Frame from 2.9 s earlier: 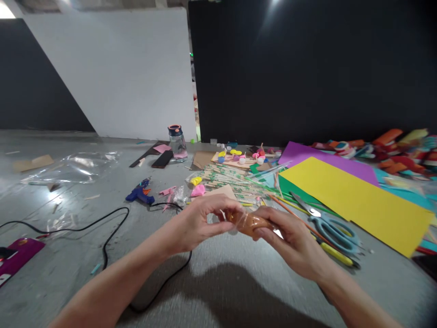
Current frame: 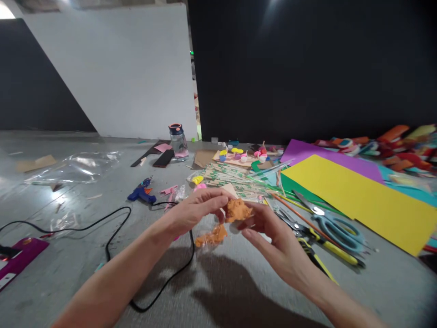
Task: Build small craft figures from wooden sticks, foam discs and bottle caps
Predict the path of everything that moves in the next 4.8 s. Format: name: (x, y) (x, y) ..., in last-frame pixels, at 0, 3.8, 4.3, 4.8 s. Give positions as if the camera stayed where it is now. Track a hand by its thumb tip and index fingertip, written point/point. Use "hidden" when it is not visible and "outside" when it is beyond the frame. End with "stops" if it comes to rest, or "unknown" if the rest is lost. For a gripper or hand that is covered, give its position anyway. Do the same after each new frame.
right hand: (241, 231)/(238, 213) (271, 210)/(227, 173) (272, 232)/(253, 167) (274, 304)/(248, 173)

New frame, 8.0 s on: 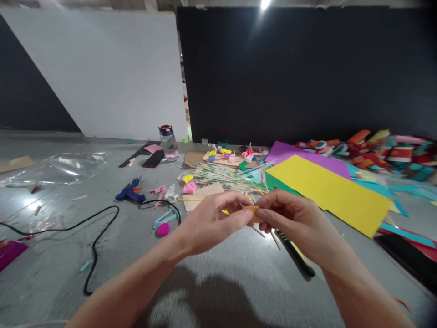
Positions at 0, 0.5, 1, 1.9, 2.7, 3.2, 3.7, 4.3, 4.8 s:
small piece of orange clay: (252, 214) (251, 212) (252, 212) (242, 210) (239, 210) (238, 210) (241, 211) (244, 199) (249, 196)
craft scooter of yellow sticks and white bottle caps: hidden hidden hidden hidden hidden hidden hidden (240, 201) (254, 211)
left hand: (253, 213)/(258, 216) (253, 205)/(253, 204) (252, 205)/(253, 210) (233, 212)/(241, 197) (234, 211)/(244, 197) (234, 212)/(240, 203) (240, 213)/(240, 205) (241, 207)/(247, 189) (249, 204)/(245, 188)
right hand: (254, 210)/(256, 214) (255, 208)/(254, 206) (251, 221)/(247, 205) (246, 211)/(244, 211) (243, 213)/(241, 210) (244, 211)/(241, 203) (245, 214)/(241, 209) (244, 210)/(245, 195) (260, 208)/(256, 205)

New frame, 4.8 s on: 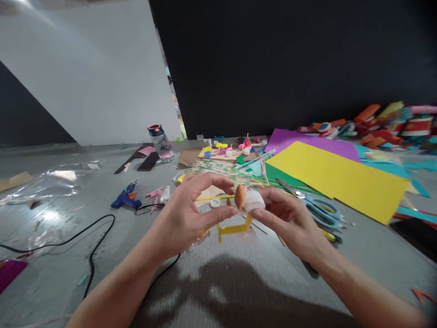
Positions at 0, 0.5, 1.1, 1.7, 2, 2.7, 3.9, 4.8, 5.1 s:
small piece of orange clay: (240, 197) (241, 211) (247, 214) (242, 215) (249, 211) (265, 177) (249, 205) (247, 208) (246, 209)
craft scooter of yellow sticks and white bottle caps: (246, 215) (246, 228) (249, 239) (233, 234) (237, 239) (244, 189) (236, 210) (231, 211) (235, 210)
left hand: (238, 207)/(234, 189) (234, 210)/(234, 203) (228, 201)/(228, 193) (239, 210)/(238, 209) (232, 200)/(239, 198) (240, 208)/(238, 196) (234, 215)/(232, 212) stops
right hand: (253, 210)/(249, 206) (256, 225)/(250, 217) (260, 226)/(252, 222) (255, 228)/(249, 212) (255, 222)/(247, 212) (256, 192)/(257, 186) (246, 209)/(239, 204) (246, 213)/(234, 207) (251, 209)/(237, 201)

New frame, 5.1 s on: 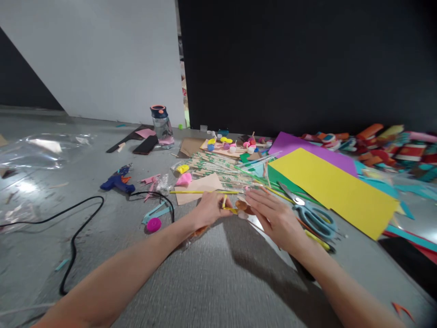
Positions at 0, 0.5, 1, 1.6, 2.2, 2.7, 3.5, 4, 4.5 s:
small piece of orange clay: (249, 210) (251, 210) (251, 209) (252, 210) (253, 209) (266, 200) (270, 223) (263, 215) (256, 221)
left hand: (233, 214)/(232, 211) (234, 213)/(232, 211) (234, 213)/(232, 211) (233, 212)/(232, 212) (233, 213)/(233, 211) (235, 213)/(232, 207) (281, 224)/(280, 226) (279, 233)/(278, 203) (281, 239)/(278, 225)
right hand: (255, 210)/(241, 200) (256, 205)/(244, 200) (260, 216)/(246, 205) (256, 214)/(247, 203) (250, 212)/(245, 207) (266, 200)/(264, 200) (277, 208)/(264, 213) (275, 229)/(275, 219) (271, 239)/(276, 239)

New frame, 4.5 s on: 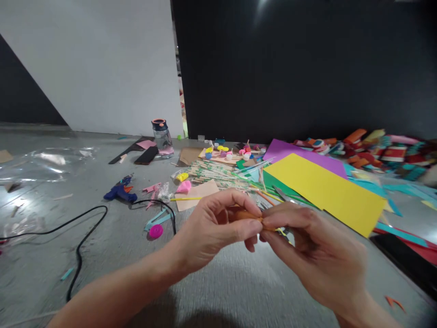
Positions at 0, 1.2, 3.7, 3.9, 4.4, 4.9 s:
clear plastic bag of orange clay: hidden (196, 238) (155, 246) (155, 246) (155, 246) hidden
small piece of orange clay: (247, 217) (206, 172) hidden (211, 227) (208, 218) (205, 210)
left hand: (266, 229)/(264, 219) (199, 163)/(200, 169) (173, 193)/(215, 165) (179, 175)/(221, 157) (190, 180)/(233, 162) (154, 171)/(218, 150)
right hand: (262, 233)/(262, 230) (201, 225)/(202, 235) (200, 254)/(215, 166) (259, 237)/(226, 159) (180, 236)/(203, 156) (214, 215)/(208, 204)

